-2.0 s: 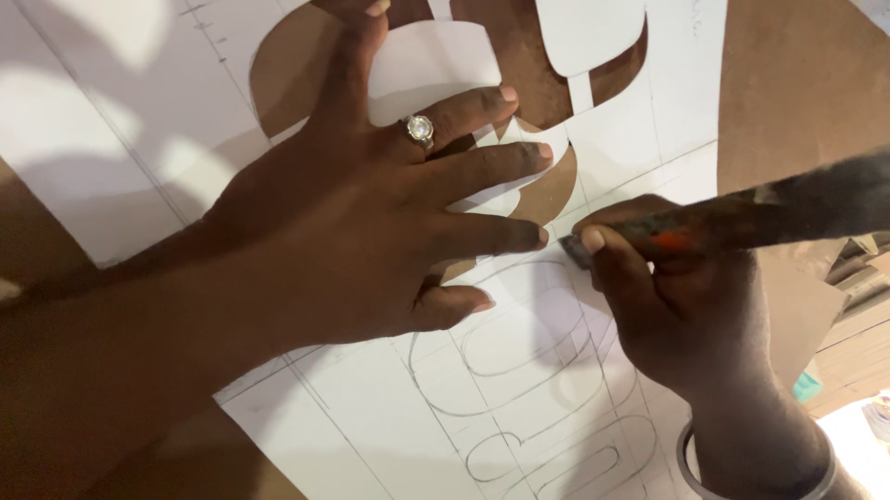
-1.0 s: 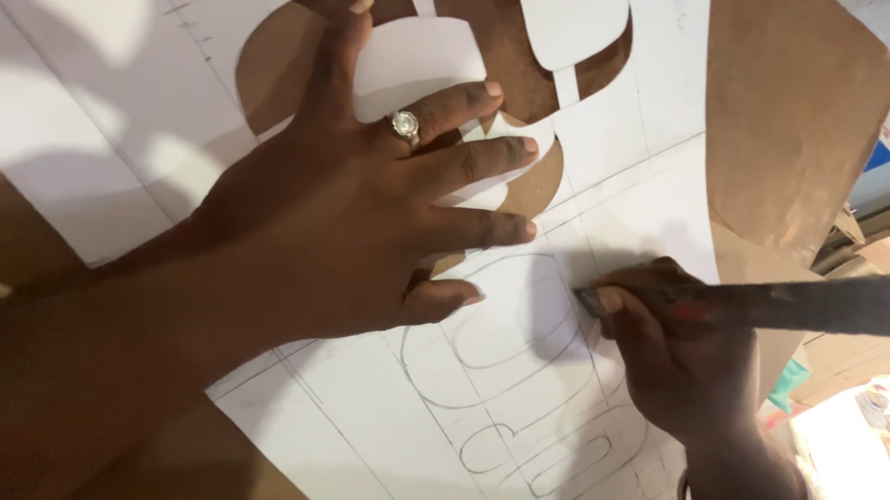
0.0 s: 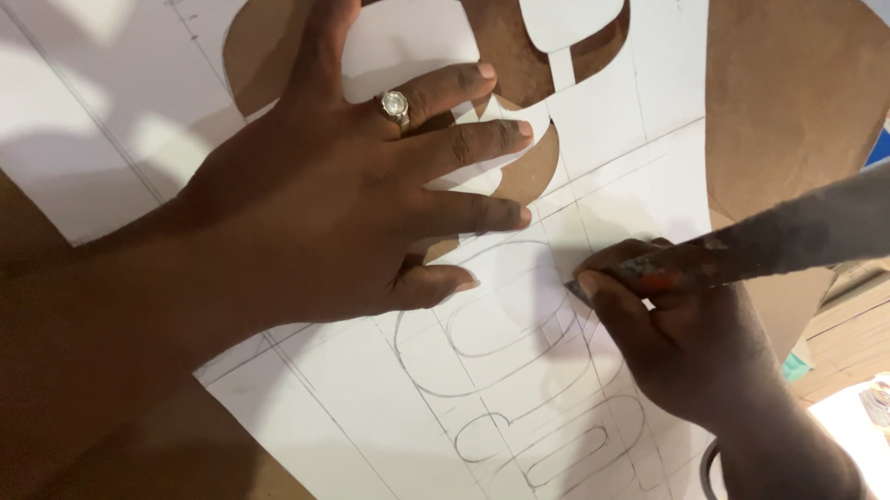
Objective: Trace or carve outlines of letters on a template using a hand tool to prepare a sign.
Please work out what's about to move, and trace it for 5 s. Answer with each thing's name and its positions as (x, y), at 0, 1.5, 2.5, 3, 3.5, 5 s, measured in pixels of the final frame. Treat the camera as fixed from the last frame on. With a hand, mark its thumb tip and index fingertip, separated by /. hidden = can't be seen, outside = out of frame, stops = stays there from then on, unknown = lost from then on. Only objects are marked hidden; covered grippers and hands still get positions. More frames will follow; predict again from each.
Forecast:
long flat metal cutting blade: (744, 247) (755, 327) (755, 460) outside (714, 352) (723, 317)
left hand: (460, 287)/(507, 215) (465, 291)/(518, 219) (490, 271)/(538, 201) (507, 301)/(554, 222) (485, 285)/(542, 207) (492, 275)/(538, 207)
right hand: (593, 287)/(585, 284) (615, 342)/(602, 333) unknown

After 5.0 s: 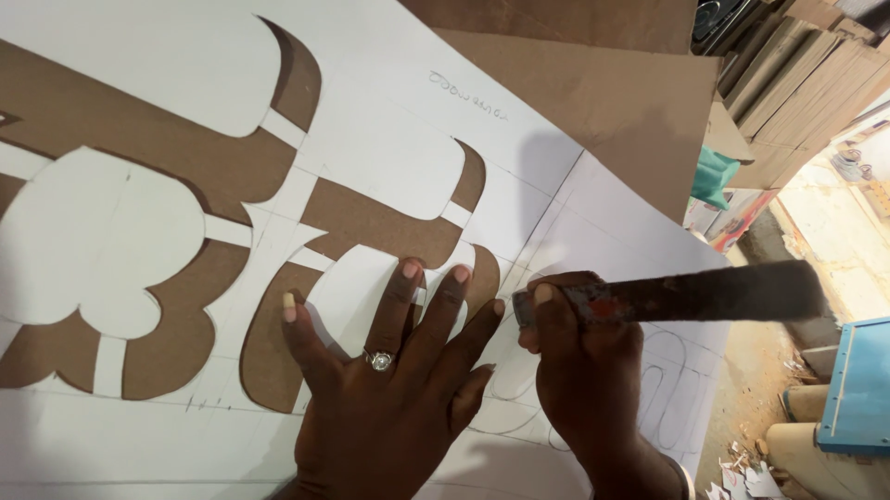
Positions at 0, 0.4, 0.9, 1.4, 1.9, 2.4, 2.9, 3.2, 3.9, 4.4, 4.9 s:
long flat metal cutting blade: (667, 297) (666, 317) (684, 307) (669, 285) (694, 341) (671, 350) (666, 333) (664, 331) (657, 335) (655, 335) (652, 350)
left hand: (488, 377)/(489, 306) (486, 381)/(491, 307) (488, 382)/(495, 309) (492, 379)/(495, 305) (495, 377)/(500, 303) (499, 369)/(504, 297) (501, 361)/(505, 285) stops
right hand: (544, 295)/(534, 299) (546, 302)/(540, 301) (566, 279)/(553, 276) (548, 289)/(534, 294) (582, 314)/(571, 308) (581, 318)/(564, 314) (577, 298)/(555, 300) (577, 293)/(551, 297) (566, 296)/(542, 299) (560, 300)/(535, 303) (565, 313)/(547, 309)

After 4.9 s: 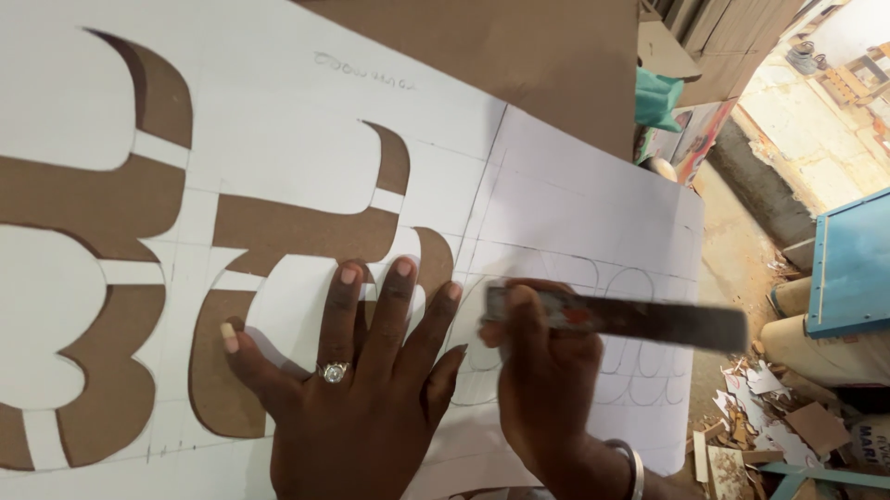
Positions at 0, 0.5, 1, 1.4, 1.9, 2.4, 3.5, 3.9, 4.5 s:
long flat metal cutting blade: (617, 317) (626, 313) (634, 302) (630, 302) (622, 311) (659, 301) (618, 250) (614, 252) (642, 276)
left hand: (464, 360)/(449, 281) (462, 357)/(447, 280) (463, 354)/(446, 281) (465, 357)/(447, 280) (464, 359)/(450, 280) (449, 364)/(461, 297) (466, 368)/(453, 295) stops
right hand: (526, 295)/(508, 293) (544, 282)/(519, 287) (543, 277)/(521, 282) (534, 283)/(513, 289) (521, 298)/(508, 294) (553, 291)/(539, 289) (509, 282)/(506, 280) (505, 284)/(504, 286) (532, 275)/(524, 273)

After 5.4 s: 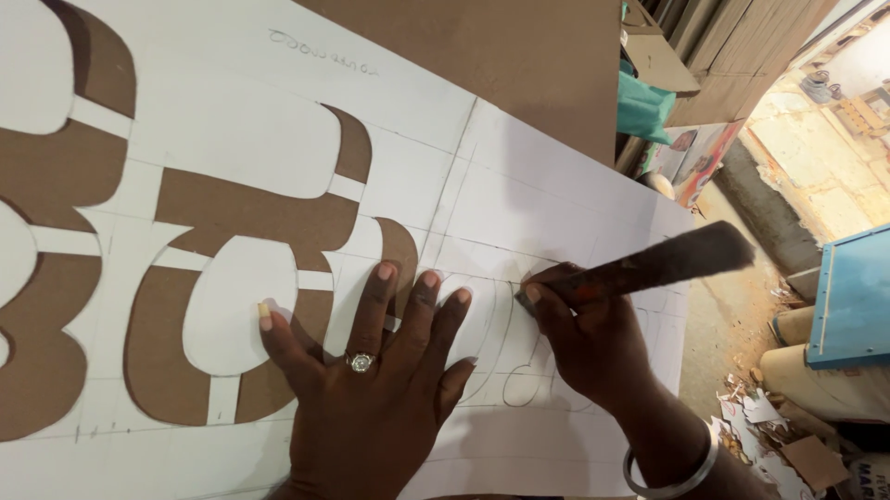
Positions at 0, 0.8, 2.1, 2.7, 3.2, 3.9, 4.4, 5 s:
long flat metal cutting blade: (637, 271) (651, 366) (563, 224) (616, 244) (599, 253) (622, 295) (623, 307) (621, 310)
small white paper cutout: hidden hidden hidden (450, 294) (458, 296) (461, 362) (455, 353) (464, 373)
left hand: (467, 365)/(457, 296) (404, 389)/(401, 296) (423, 388)/(415, 310) (417, 382)/(413, 310) (419, 367)/(412, 303) (423, 321)/(400, 315) (398, 315)/(390, 305) (409, 318)/(402, 314)
right hand: (534, 292)/(527, 297) (556, 360)/(553, 344) (482, 291)/(484, 289) (508, 274)/(504, 274) (500, 273)/(490, 273) (532, 290)/(512, 265) (524, 298)/(511, 278) (518, 303)/(506, 278)

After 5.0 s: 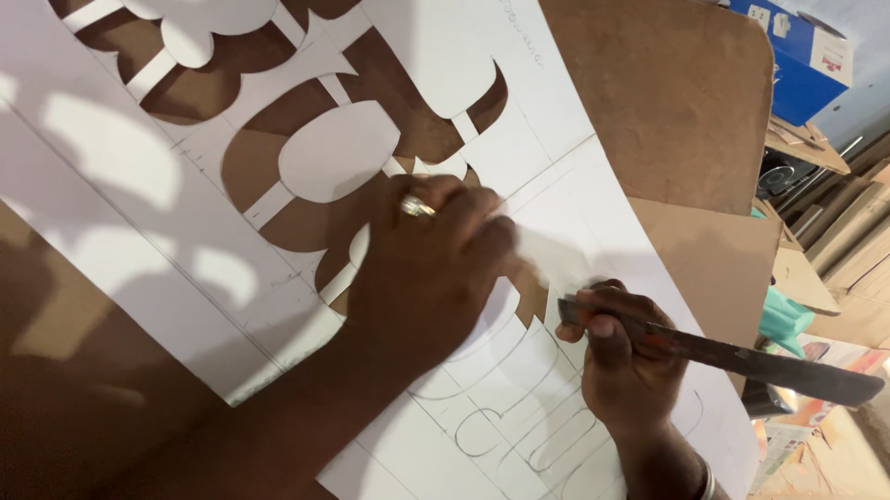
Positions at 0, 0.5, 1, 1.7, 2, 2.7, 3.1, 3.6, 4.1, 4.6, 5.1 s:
long flat metal cutting blade: (720, 354) (731, 329) (707, 273) (660, 172) (601, 105) (683, 208) (672, 188) (635, 169) (609, 144) (732, 323) (703, 284)
left hand: (502, 246)/(499, 232) (518, 263)/(492, 238) (512, 420)/(502, 334) (488, 281)/(475, 219) (490, 275)/(474, 219) (489, 281)/(484, 216) (492, 281)/(482, 221) (490, 280)/(479, 216) (484, 279)/(475, 220) (500, 387)/(525, 299) (498, 395)/(526, 308)
right hand: (600, 319)/(593, 295) (642, 310)/(616, 306) (577, 270)/(574, 262) (521, 209)/(521, 207) (509, 200)/(526, 208) (548, 228)/(541, 227) (531, 215)/(530, 212) (516, 209)/(519, 209) (519, 221)/(524, 222) (591, 317)/(581, 314) (566, 294)/(560, 292)

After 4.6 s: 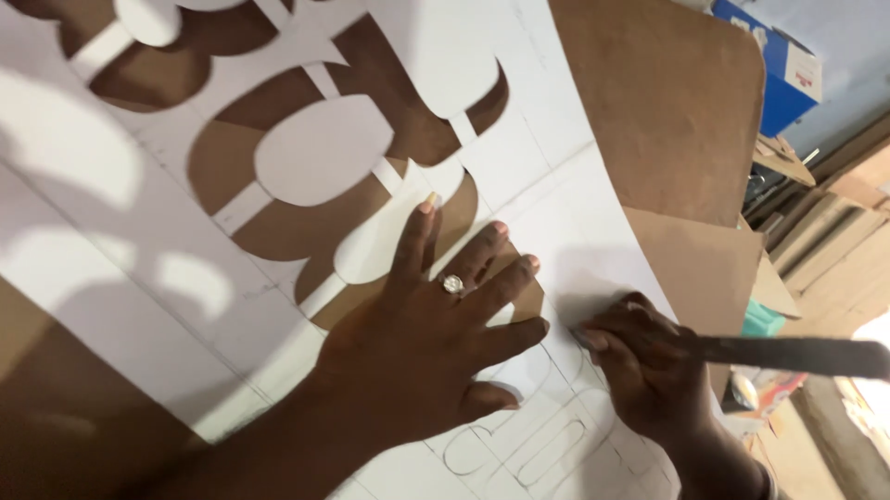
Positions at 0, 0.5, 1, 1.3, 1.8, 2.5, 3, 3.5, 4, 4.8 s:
long flat metal cutting blade: (734, 350) (714, 312) (705, 307) (700, 293) (684, 282) (688, 288) (691, 294) (702, 306) (707, 323) (751, 418)
left hand: (514, 409)/(542, 320) (510, 416)/(539, 327) (506, 415)/(527, 336) (506, 407)/(525, 336) (506, 398)/(522, 327) (504, 397)/(522, 326) (504, 394)/(520, 324) (505, 395)/(519, 325) (510, 390)/(520, 321) (511, 390)/(519, 329)
right hand: (596, 334)/(586, 331) (575, 312)/(569, 309) (570, 312)/(566, 308) (566, 313)/(562, 306) (569, 311)/(561, 308) (577, 322)/(570, 319) (582, 329)/(578, 325) (588, 342)/(583, 338) (595, 350)/(590, 346) (621, 380)/(610, 380)

